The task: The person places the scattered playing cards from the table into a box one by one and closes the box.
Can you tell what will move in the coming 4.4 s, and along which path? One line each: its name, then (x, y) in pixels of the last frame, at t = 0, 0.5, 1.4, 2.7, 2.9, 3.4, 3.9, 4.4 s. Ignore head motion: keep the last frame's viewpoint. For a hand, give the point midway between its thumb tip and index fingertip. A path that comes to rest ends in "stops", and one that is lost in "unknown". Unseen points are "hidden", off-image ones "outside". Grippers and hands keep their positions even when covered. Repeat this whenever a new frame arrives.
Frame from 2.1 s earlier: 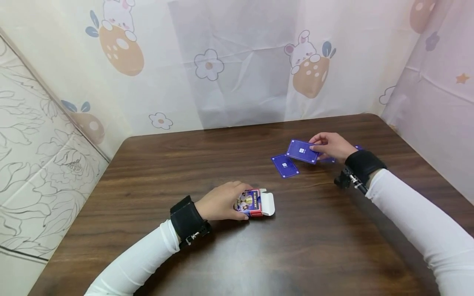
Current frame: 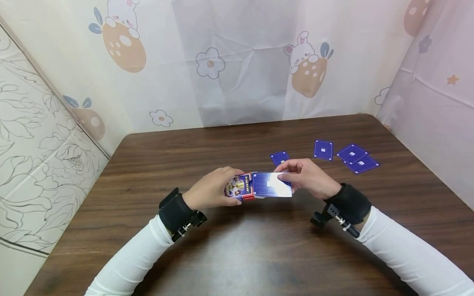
blue playing card: (272, 184) (269, 185) (264, 184) (260, 186) hidden hidden hidden hidden
right hand: (285, 175) (281, 176) (280, 173) (277, 182) (273, 185) (289, 167) (296, 164) (296, 167)

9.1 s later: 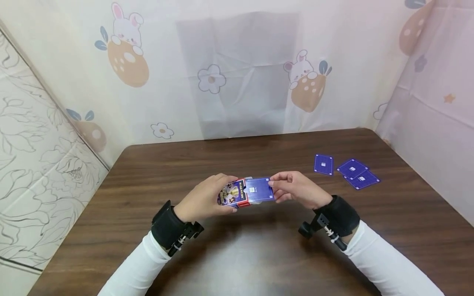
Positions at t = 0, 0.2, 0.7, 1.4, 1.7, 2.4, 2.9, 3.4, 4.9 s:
blue playing card: (324, 164) (324, 164) (324, 164) (324, 164) (324, 164) (324, 164) (325, 165) (325, 164) (312, 156)
right hand: (278, 186) (278, 187) (277, 186) (267, 195) (269, 190) (322, 166) (331, 166) (334, 165) (336, 153)

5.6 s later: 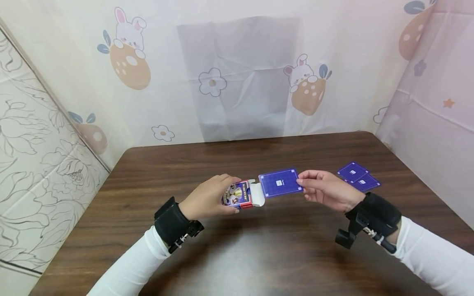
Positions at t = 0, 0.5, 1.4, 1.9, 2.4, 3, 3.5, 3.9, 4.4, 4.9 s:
blue playing card: (280, 183) (272, 191) (260, 195) hidden hidden hidden hidden hidden hidden hidden
blue playing card: (353, 172) (353, 172) (353, 172) (353, 172) (353, 172) (350, 172) (352, 171) (351, 172) (352, 171) (343, 166)
right hand: (308, 182) (298, 190) (274, 197) (269, 197) (316, 173) (361, 167) (367, 171) (368, 171) (372, 170) unknown

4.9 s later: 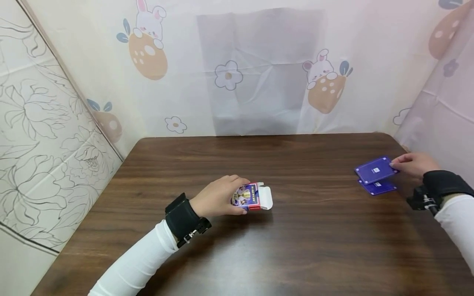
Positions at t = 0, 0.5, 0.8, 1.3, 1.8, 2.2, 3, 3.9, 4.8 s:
purple and red card box: (246, 196) (248, 195) (249, 193) (252, 193) (253, 195) (255, 197) (260, 199) stops
blue playing card: (362, 167) (351, 160) (327, 166) (301, 186) (292, 192) (285, 194) (280, 196) hidden hidden
left hand: (256, 199) (257, 198) (258, 196) (262, 196) (263, 198) (266, 199) (270, 201) stops

